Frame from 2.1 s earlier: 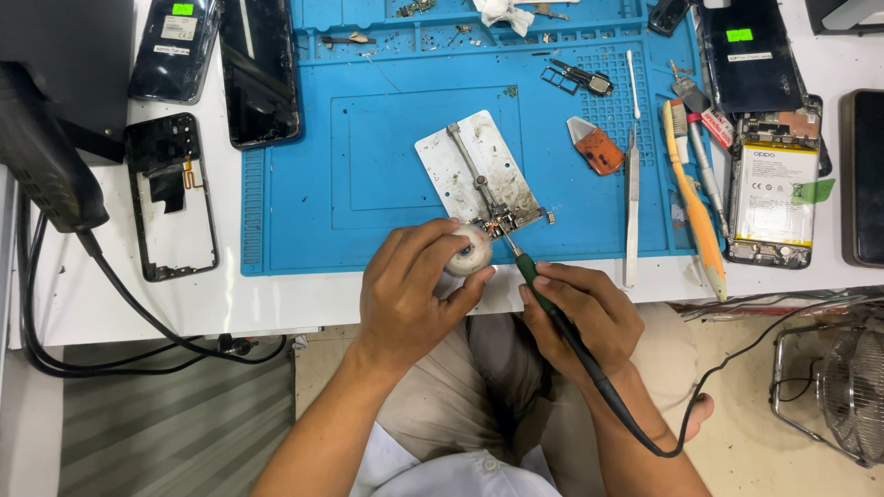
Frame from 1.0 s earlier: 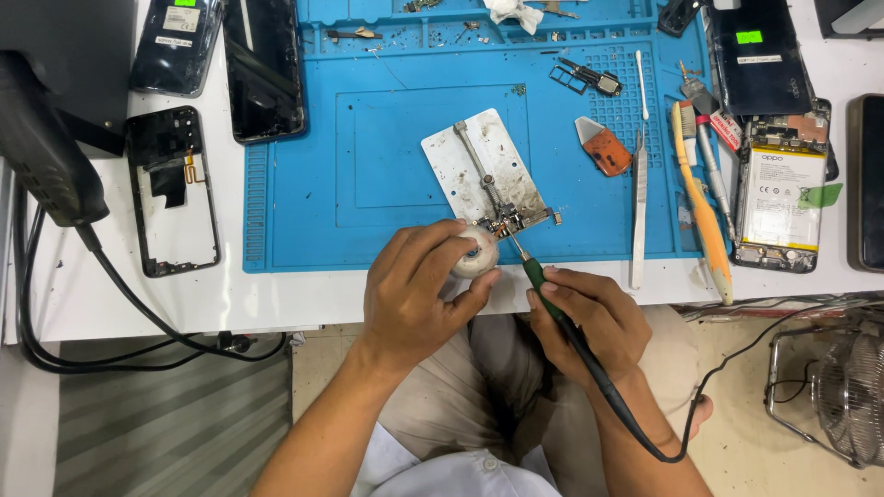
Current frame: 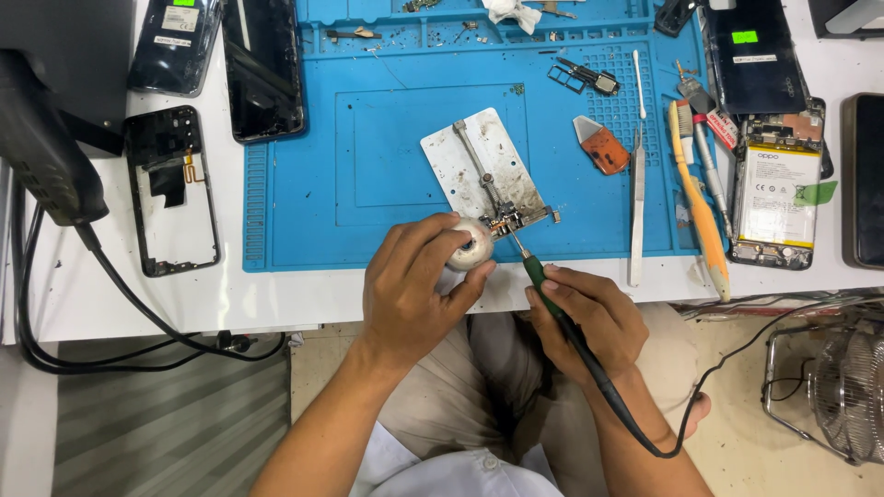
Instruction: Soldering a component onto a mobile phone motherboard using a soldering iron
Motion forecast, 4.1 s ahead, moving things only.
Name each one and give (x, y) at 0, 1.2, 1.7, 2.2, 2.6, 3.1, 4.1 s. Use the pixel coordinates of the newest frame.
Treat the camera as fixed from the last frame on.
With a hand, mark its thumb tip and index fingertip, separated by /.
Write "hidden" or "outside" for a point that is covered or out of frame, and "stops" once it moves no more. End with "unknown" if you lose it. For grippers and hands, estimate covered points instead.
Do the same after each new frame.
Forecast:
left hand: (488, 257)/(466, 234) (489, 257)/(467, 235) (498, 265)/(477, 241) (501, 266)/(481, 244) (500, 264)/(477, 242) (496, 260)/(475, 236) (501, 264)/(482, 241)

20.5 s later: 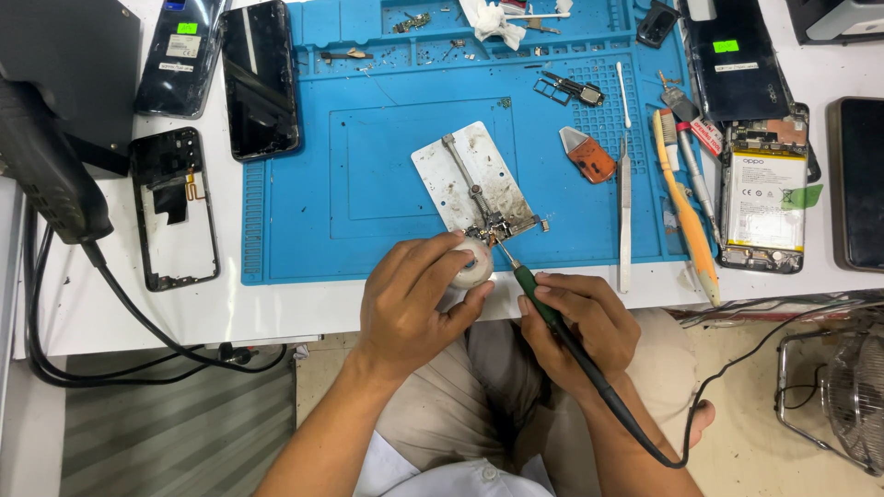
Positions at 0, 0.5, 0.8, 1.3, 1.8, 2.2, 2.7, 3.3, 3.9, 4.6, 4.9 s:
white solder wire spool: (468, 262) (466, 259) (465, 258) (469, 261) (469, 262) (447, 247) stops
left hand: (489, 276)/(472, 256) (487, 272)/(467, 253) (487, 269)/(467, 250) (490, 275)/(470, 253) (489, 277)/(470, 253) (472, 263)/(444, 240) stops

